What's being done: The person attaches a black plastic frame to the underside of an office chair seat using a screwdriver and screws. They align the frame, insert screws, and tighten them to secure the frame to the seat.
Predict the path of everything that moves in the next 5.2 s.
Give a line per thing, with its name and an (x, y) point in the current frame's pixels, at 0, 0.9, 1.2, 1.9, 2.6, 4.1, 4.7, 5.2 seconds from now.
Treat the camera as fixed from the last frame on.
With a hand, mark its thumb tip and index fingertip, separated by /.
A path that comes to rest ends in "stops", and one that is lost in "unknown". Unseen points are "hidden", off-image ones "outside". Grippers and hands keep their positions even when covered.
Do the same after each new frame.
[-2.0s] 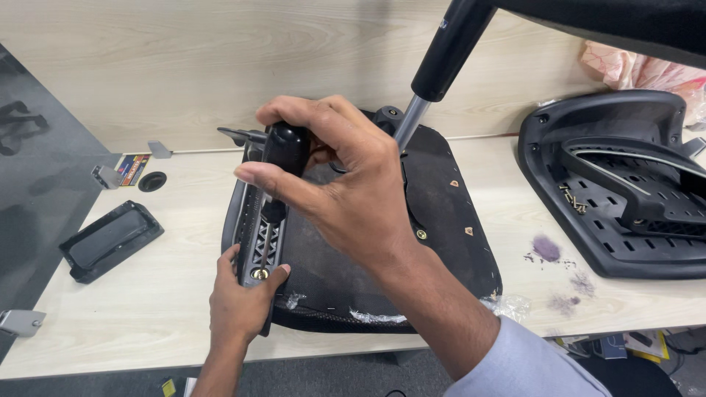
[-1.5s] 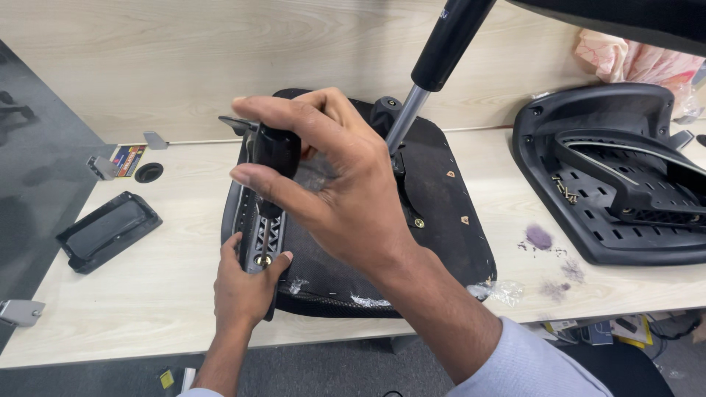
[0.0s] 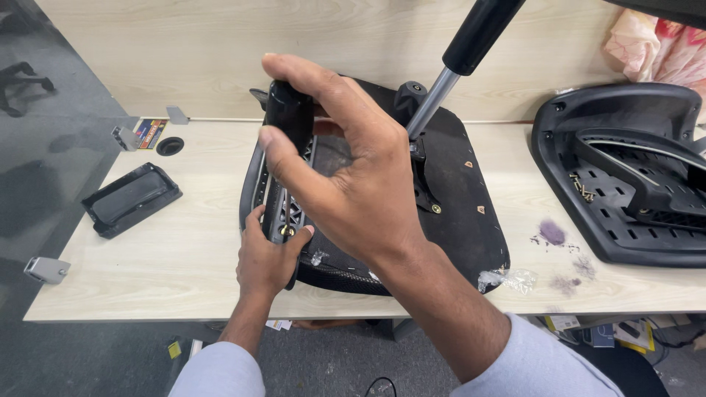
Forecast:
black-handled screwdriver: (287, 149) (294, 146) (297, 154) (287, 155) (279, 161) (291, 154) (293, 166) (305, 159)
right hand: (270, 139)/(278, 75) (275, 144)/(283, 84) (278, 135)/(281, 64) (274, 135)/(272, 65) (259, 161)/(258, 100) (274, 138)/(269, 69) (275, 161)/(286, 94) (288, 148)/(303, 74)

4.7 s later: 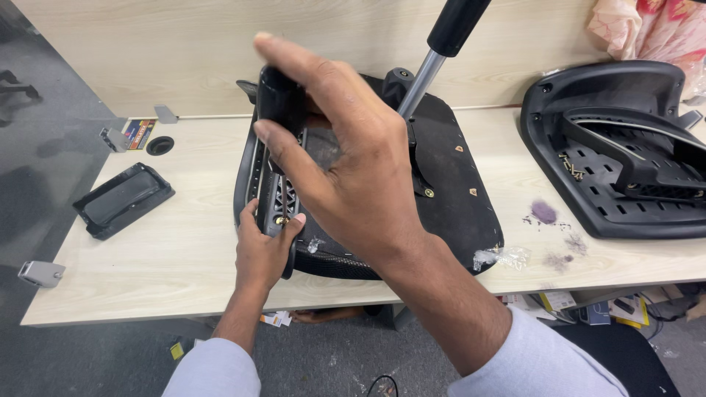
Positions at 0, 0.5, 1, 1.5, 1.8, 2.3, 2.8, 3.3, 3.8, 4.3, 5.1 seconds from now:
black-handled screwdriver: (281, 132) (292, 126) (306, 127) (294, 134) (296, 125) (290, 128) (302, 132) (299, 144) (291, 132) (312, 128) (407, 174)
left hand: (302, 218)/(254, 204) (307, 226)/(255, 206) (307, 229)/(252, 207) (307, 230)/(255, 205) (308, 229)/(255, 205) (304, 223)/(276, 180) (291, 219)/(292, 205) (291, 221)/(284, 216) (293, 226)/(297, 211) (297, 230)/(281, 217) (296, 226)/(275, 228)
right hand: (263, 129)/(270, 58) (276, 116)/(286, 39) (290, 111)/(295, 52) (263, 130)/(269, 59) (284, 116)/(267, 44) (277, 100)/(277, 38) (283, 114)/(306, 48) (259, 127)/(288, 42) (261, 100)/(271, 38) (294, 120)/(299, 40) (426, 156)/(457, 126)

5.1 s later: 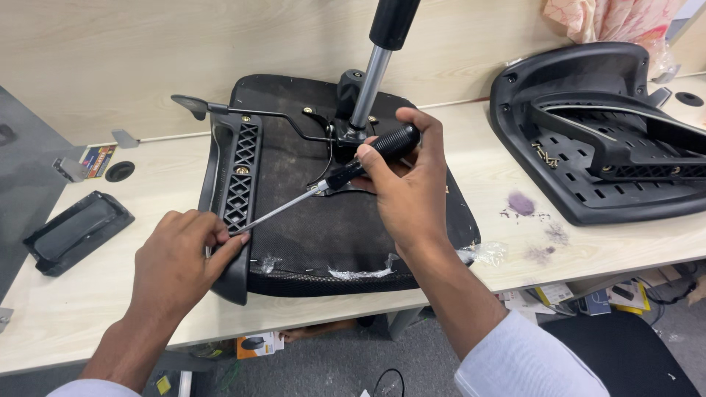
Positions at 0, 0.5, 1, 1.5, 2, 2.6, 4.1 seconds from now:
black-handled screwdriver: (347, 173) (356, 209) (359, 212) (359, 210) (374, 210) (388, 200) (394, 198)
black office chair seat with gas lift: (336, 193) (336, 193) (338, 190) (340, 185) (351, 185) (348, 177) (335, 180)
left hand: (242, 239)/(220, 243) (234, 236)/(217, 236) (235, 233)/(239, 220) (229, 233)/(230, 214) (231, 230)/(226, 214) (219, 234)/(211, 218) (225, 246)/(216, 221)
right hand: (364, 151)/(397, 116) (391, 194)/(402, 182) (393, 199)/(408, 192) (394, 198)/(410, 193) (405, 192)/(417, 186) (419, 186)/(429, 177) (427, 186)/(436, 180)

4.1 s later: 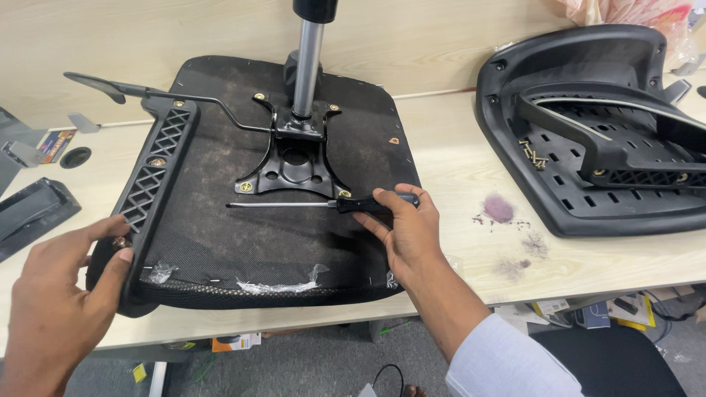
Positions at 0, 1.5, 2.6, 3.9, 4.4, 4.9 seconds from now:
black-handled screwdriver: (342, 204) (345, 196) (350, 184) (582, 212) (569, 187) (598, 151)
black plastic armrest frame: (147, 187) (143, 187) (153, 160) stops
brass screw: (121, 241) hidden hidden (494, 159) (531, 164) (561, 139)
left hand: (127, 256)/(118, 227) (129, 229)/(98, 242) (191, 201)/(184, 191) (504, 163)/(497, 158) (536, 162)/(531, 159) (567, 139)/(563, 136)
right hand: (377, 192)/(395, 184) (383, 187)/(398, 182) (392, 178)/(399, 181) (593, 165)/(582, 174) (561, 153)/(559, 151) (581, 139)/(584, 120)

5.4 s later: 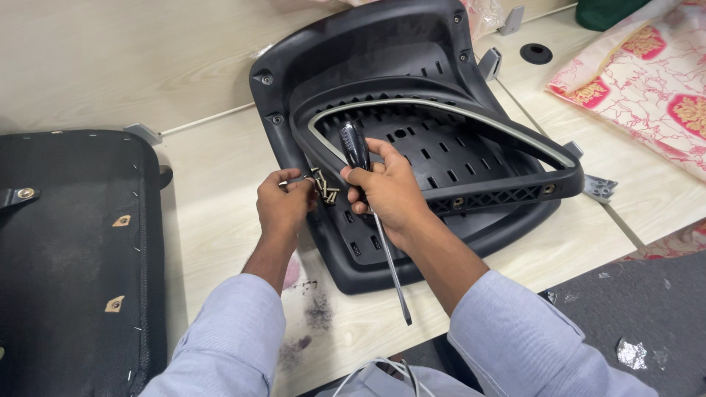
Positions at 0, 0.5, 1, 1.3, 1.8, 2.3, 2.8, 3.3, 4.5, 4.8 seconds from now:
black-handled screwdriver: (368, 193) (366, 193) (366, 192) (338, 190) (147, 245) outside outside hidden outside outside
left hand: (308, 181)/(299, 175) (297, 188)/(297, 179) (300, 187)/(292, 178) (300, 195)/(286, 188) (168, 228)/(162, 216) outside outside outside outside outside
right hand: (345, 172)/(354, 146) (343, 173)/(350, 146) (344, 174)/(350, 148) (317, 179)/(322, 157) (105, 264)/(128, 231) outside unknown

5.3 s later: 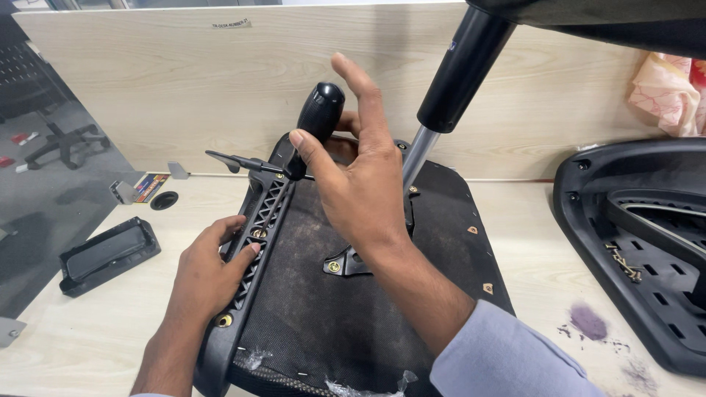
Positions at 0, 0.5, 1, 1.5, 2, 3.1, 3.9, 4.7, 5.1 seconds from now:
black-handled screwdriver: (307, 143) (306, 140) (303, 145) (303, 143) (302, 131) (289, 123) (300, 137) (297, 140) (304, 155)
left hand: (256, 245)/(242, 219) (257, 246)/(256, 224) (256, 245)/(258, 222) (268, 241)/(235, 213) (284, 268)/(234, 237) (296, 139)/(289, 109) (276, 222)/(219, 174) (287, 253)/(231, 241) (285, 249)/(232, 235)
right hand: (298, 141)/(336, 72) (297, 135)/(323, 68) (291, 138)/(323, 67) (286, 131)/(318, 72) (295, 104)/(309, 53) (282, 101)/(283, 32) (275, 90)/(291, 51) (288, 127)/(295, 53) (290, 150)/(310, 77)

